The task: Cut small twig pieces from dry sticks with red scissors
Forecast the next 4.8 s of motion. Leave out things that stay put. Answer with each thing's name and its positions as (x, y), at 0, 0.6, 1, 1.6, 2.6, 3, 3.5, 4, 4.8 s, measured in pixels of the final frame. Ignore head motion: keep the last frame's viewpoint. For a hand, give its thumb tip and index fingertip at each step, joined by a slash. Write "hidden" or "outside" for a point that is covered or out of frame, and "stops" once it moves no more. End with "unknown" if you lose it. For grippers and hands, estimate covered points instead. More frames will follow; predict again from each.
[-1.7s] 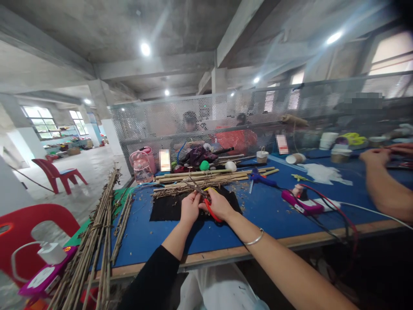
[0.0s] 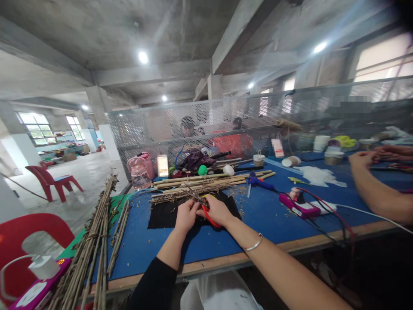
left hand: (199, 203)/(200, 209) (198, 203)/(199, 208) (197, 203)/(199, 208) (199, 204)/(200, 210) (196, 202)/(198, 207) (195, 203)/(200, 203) (194, 202)/(198, 206) (193, 202)/(196, 208) (194, 199)/(196, 198)

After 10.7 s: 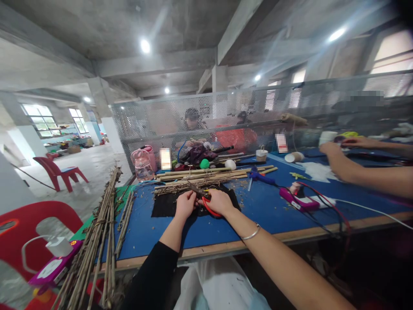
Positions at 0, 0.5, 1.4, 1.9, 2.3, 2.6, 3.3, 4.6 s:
left hand: (197, 194)/(199, 195) (197, 195)/(196, 190) (195, 186)/(197, 186) (195, 191)/(198, 192) (194, 192)/(197, 189) (195, 192)/(197, 188) (193, 193)/(193, 190) (194, 191)/(197, 192)
right hand: (199, 201)/(208, 197) (208, 195)/(211, 189) (200, 193)/(203, 188) (197, 203)/(203, 191) (197, 204)/(203, 190) (197, 201)/(205, 195) stops

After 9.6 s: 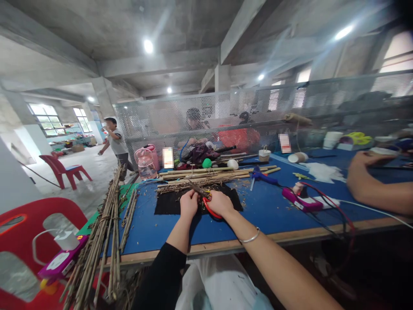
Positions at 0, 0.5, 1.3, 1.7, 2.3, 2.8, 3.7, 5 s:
left hand: (198, 193)/(202, 195) (195, 189)/(197, 187) (199, 191)/(202, 193) (197, 191)/(201, 194) (195, 191)/(199, 194) (195, 191)/(200, 195) (197, 193)/(202, 195) (195, 192)/(197, 189)

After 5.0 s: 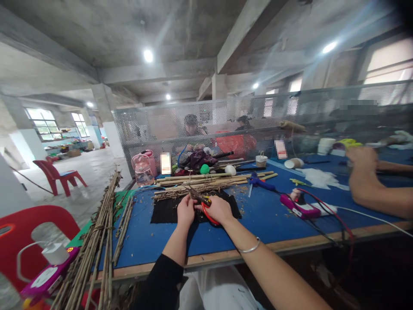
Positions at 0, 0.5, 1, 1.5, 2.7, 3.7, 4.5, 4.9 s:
red and yellow scissors: (203, 202) (202, 202) (202, 203) (203, 203) (203, 203) (217, 195) (215, 196) (226, 192)
left hand: (193, 199)/(194, 195) (193, 197)/(196, 197) (195, 197)/(199, 198) (196, 198)/(199, 196) (196, 197)/(199, 196) (184, 189)/(184, 190) (176, 183)/(177, 186) (207, 197)/(206, 204)
right hand: (199, 205)/(207, 204) (196, 209)/(204, 200) (198, 209)/(205, 199) (197, 209)/(204, 204) (198, 207)/(206, 204) (211, 189)/(215, 197) (208, 189)/(213, 197) (220, 185)/(218, 195)

